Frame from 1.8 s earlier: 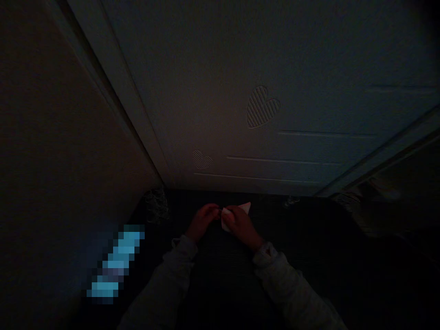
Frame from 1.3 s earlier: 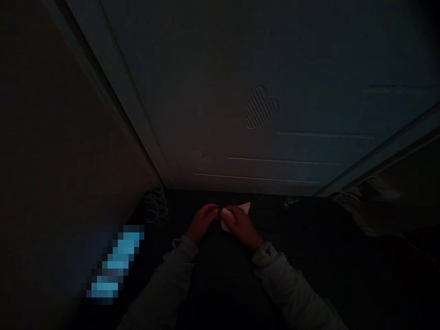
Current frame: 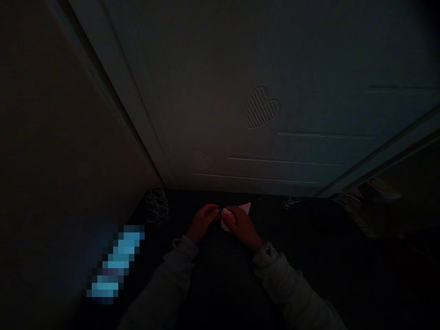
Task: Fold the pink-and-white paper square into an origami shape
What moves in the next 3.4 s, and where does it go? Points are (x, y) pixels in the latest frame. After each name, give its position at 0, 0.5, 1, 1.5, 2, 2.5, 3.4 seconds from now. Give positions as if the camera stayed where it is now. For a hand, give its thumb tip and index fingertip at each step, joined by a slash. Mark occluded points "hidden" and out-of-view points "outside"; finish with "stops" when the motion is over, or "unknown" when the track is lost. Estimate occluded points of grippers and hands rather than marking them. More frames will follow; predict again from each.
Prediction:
left hand: (218, 211)/(219, 208) (218, 211)/(219, 208) (219, 212)/(219, 208) (214, 208)/(215, 205) (210, 206)/(212, 203) (211, 207)/(215, 206) (208, 204)/(211, 203)

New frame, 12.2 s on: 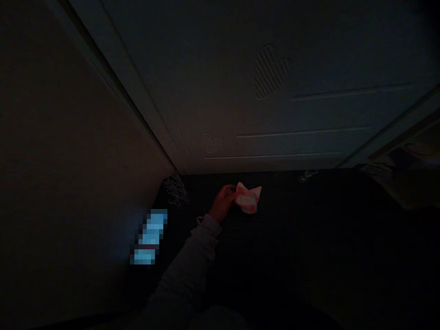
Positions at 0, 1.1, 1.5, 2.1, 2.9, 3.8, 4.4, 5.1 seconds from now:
pink-and-white paper: (247, 198) (245, 199) (245, 199) (239, 193) (237, 186) (240, 186) (239, 189) (240, 190)
left hand: (236, 192)/(234, 188) (235, 193)/(233, 189) (235, 193)/(234, 190) (229, 186)/(229, 184) stops

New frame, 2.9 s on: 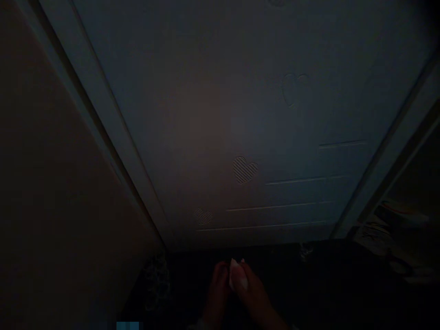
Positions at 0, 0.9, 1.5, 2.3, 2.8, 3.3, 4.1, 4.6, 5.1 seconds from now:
pink-and-white paper: (236, 274) (240, 276) (240, 281) (241, 281) (242, 283) stops
left hand: (226, 269)/(229, 266) (228, 273)/(228, 274) (225, 272)/(224, 271) (227, 273)/(226, 270) (229, 274)/(229, 275) (228, 273)/(227, 272) (230, 274)/(231, 272) (228, 273)/(227, 268) (223, 270)/(225, 269)
right hand: (234, 273)/(231, 266) (237, 270)/(235, 272) (238, 277)/(235, 265) (237, 279)/(235, 265) (241, 271)/(236, 277) (236, 279)/(236, 265) (240, 273)/(236, 277) (236, 282)/(235, 267) (242, 273)/(237, 279)

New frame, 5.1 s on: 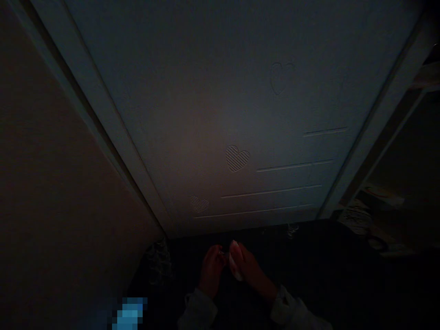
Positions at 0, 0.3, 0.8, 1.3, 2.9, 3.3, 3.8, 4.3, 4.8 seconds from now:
right hand: (234, 249)/(231, 255) (233, 251)/(231, 251) (229, 258)/(227, 251) (230, 257)/(228, 249) (232, 253)/(229, 256) (229, 259)/(227, 253) (228, 261)/(228, 251) (234, 251)/(229, 252) (234, 255)/(230, 251)

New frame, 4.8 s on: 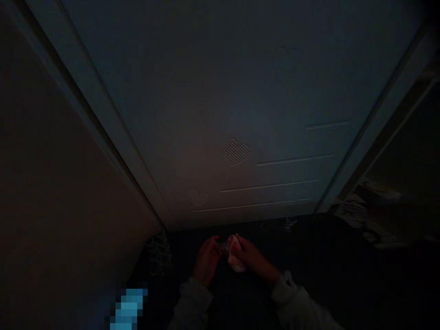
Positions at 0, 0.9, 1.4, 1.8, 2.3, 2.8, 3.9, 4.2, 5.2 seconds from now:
pink-and-white paper: (235, 254) (235, 255) (236, 256) (233, 259) (230, 260) (231, 258) (231, 238) (229, 238) (227, 243)
right hand: (232, 247)/(228, 244) (231, 249)/(230, 251) (234, 249)/(231, 237) (235, 245)/(235, 245) (234, 251)/(234, 251) (234, 247)/(235, 244) (240, 248)/(235, 243) (236, 249)/(236, 233) (230, 254)/(228, 250)

